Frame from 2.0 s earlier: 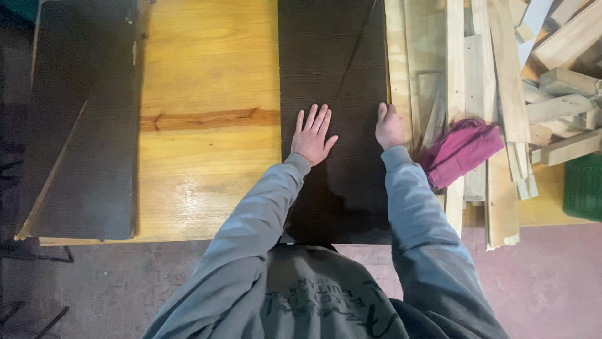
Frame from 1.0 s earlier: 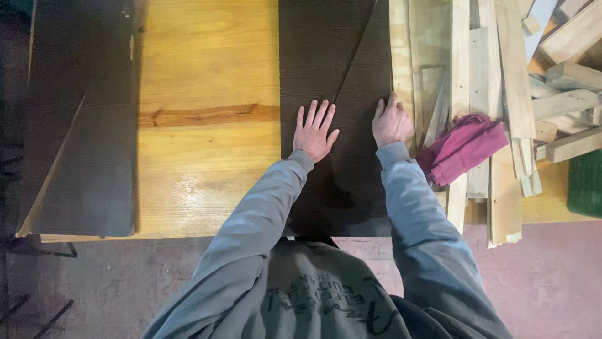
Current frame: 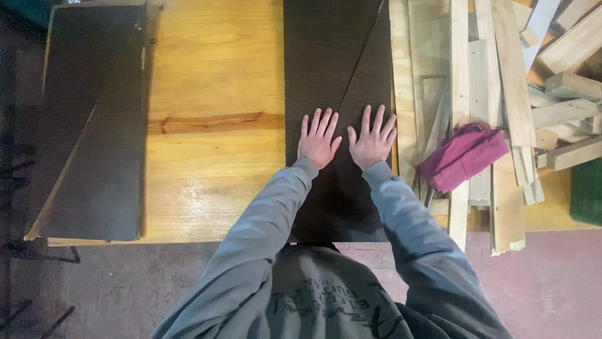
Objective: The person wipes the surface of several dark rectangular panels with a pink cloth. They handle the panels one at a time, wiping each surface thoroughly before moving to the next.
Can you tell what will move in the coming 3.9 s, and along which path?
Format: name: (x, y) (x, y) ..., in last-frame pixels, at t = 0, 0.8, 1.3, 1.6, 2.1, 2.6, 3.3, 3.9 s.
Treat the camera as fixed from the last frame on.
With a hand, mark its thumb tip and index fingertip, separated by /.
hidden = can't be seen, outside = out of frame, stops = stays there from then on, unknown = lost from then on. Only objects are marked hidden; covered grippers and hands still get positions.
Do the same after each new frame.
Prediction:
left hand: (341, 138)/(337, 113) (339, 139)/(336, 113) (340, 137)/(335, 114) (321, 124)/(316, 101) (352, 131)/(355, 111) (462, 152)/(459, 130) (460, 147)/(451, 128) (464, 152)/(461, 139)
right hand: (349, 127)/(368, 106) (350, 123)/(369, 102) (350, 124)/(369, 104) (334, 127)/(349, 106) (372, 143)/(390, 123) (480, 166)/(493, 157) (479, 163)/(494, 161) (478, 157)/(506, 155)

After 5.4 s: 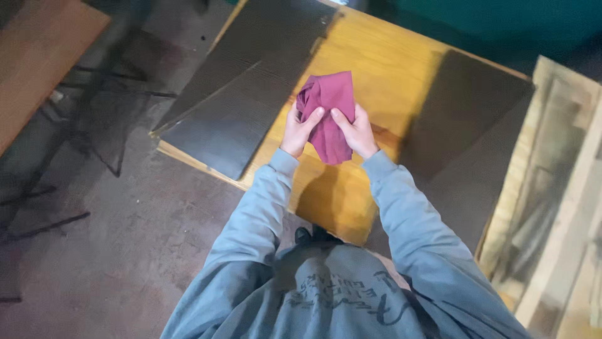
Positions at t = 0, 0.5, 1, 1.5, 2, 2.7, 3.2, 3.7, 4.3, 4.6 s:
pink cloth: (328, 113) (278, 66) (256, 41) (272, 17) (281, 17) (278, 2) (304, 4) outside (326, 1) outside
left hand: (326, 108)/(316, 91) (273, 57)/(265, 43) (250, 33)/(248, 28) (260, 27)/(265, 19) (264, 34)/(256, 10) stops
right hand: (331, 109)/(331, 102) (279, 61)/(281, 55) (260, 36)/(266, 27) (282, 19)/outside (267, 25)/(273, 2) (266, 7)/outside (293, 4)/outside (294, 0)/outside (319, 2)/outside outside

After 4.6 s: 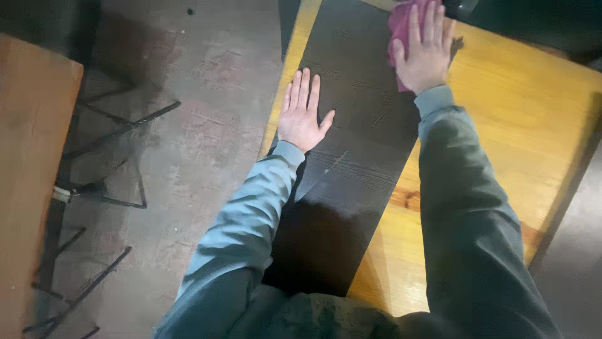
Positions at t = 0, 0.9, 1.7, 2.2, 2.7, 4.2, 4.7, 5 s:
pink cloth: (414, 40) (354, 31) (346, 23) (362, 58) (321, 62) (330, 95) (299, 147) (329, 103)
left hand: (334, 110)/(316, 75) (335, 109)/(317, 73) (335, 109)/(307, 73) (334, 111)/(304, 74) (327, 108)/(302, 77) (298, 176)/(276, 153) stops
right hand: (395, 37)/(416, 4) (340, 55)/(344, 17) (331, 43)/(333, 3) (353, 85)/(351, 49) (310, 86)/(304, 50) (318, 113)/(316, 81) (298, 171)/(285, 143) (320, 123)/(316, 91)

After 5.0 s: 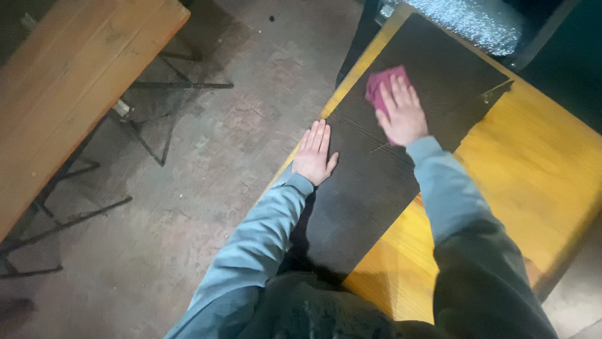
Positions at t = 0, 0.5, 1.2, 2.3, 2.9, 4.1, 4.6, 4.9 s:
pink cloth: (388, 96) (343, 121) (345, 134) (312, 150) (326, 153) (288, 177) (313, 169) (272, 192)
left hand: (338, 153)/(328, 125) (337, 154)/(328, 128) (309, 196)/(294, 166) (297, 204)/(281, 179) (295, 204)/(281, 179) (296, 205)/(279, 182) (274, 231)/(248, 212) (271, 229)/(249, 211)
right hand: (376, 110)/(381, 84) (331, 138)/(332, 111) (334, 149)/(334, 124) (304, 167)/(300, 142) (319, 169)/(316, 143) (283, 193)/(276, 170) (305, 182)/(300, 159) (271, 210)/(260, 189)

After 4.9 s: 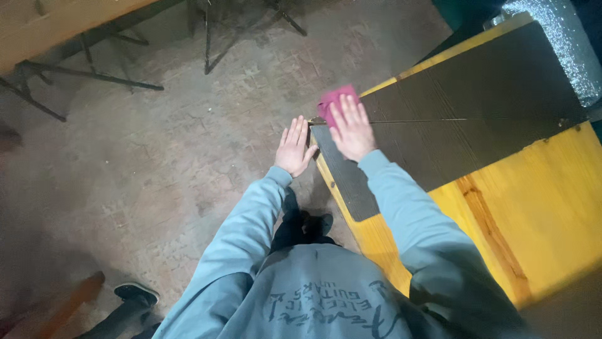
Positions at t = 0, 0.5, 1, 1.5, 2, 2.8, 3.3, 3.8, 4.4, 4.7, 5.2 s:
pink cloth: (340, 110) (349, 117) (323, 131) (377, 127) (467, 122) (516, 133) (530, 123) (574, 106) (518, 127) (553, 114) (497, 143)
left hand: (317, 147)/(306, 121) (316, 149)/(307, 125) (308, 156)/(307, 128) (340, 139)/(343, 112) (414, 119)/(428, 96) (482, 131)/(502, 108) (483, 126)/(504, 109) (483, 127)/(505, 109) (482, 123)/(503, 101) (479, 123)/(499, 101) (476, 126)/(499, 102)
right hand: (330, 126)/(330, 103) (343, 135)/(341, 111) (324, 149)/(311, 127) (376, 147)/(373, 121) (454, 142)/(471, 116) (490, 141)/(521, 124) (501, 130)/(533, 114) (545, 110)/(580, 96) (492, 141)/(518, 118) (526, 123)/(556, 103) (472, 156)/(494, 134)

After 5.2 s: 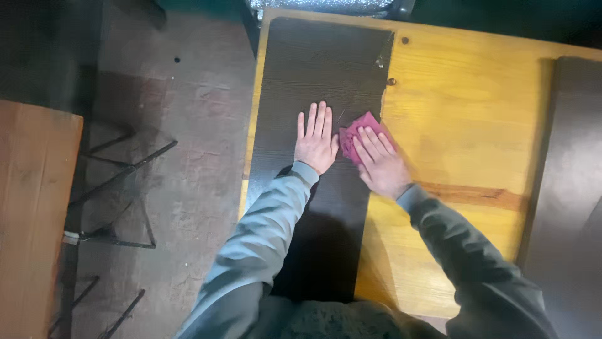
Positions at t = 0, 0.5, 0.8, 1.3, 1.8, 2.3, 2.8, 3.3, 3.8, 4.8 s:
pink cloth: (364, 140) (367, 107) (358, 158) (361, 123) (353, 194) (335, 159) (357, 179) (326, 203) (346, 188) (332, 233)
left hand: (337, 137)/(330, 108) (331, 136)/(329, 112) (322, 145)/(322, 125) (313, 180)/(301, 156) (309, 180)/(301, 157) (304, 175)/(301, 156) (295, 176)/(301, 156) (293, 174)/(301, 157) (288, 183)/(299, 167) (281, 235)/(269, 211)
right hand: (360, 166)/(353, 138) (361, 130)/(357, 101) (357, 182)/(345, 160) (353, 145)/(350, 120) (352, 215)/(340, 193) (327, 180)/(320, 156) (351, 200)/(345, 175) (315, 224)/(306, 202) (335, 205)/(332, 182) (330, 252)/(316, 234)

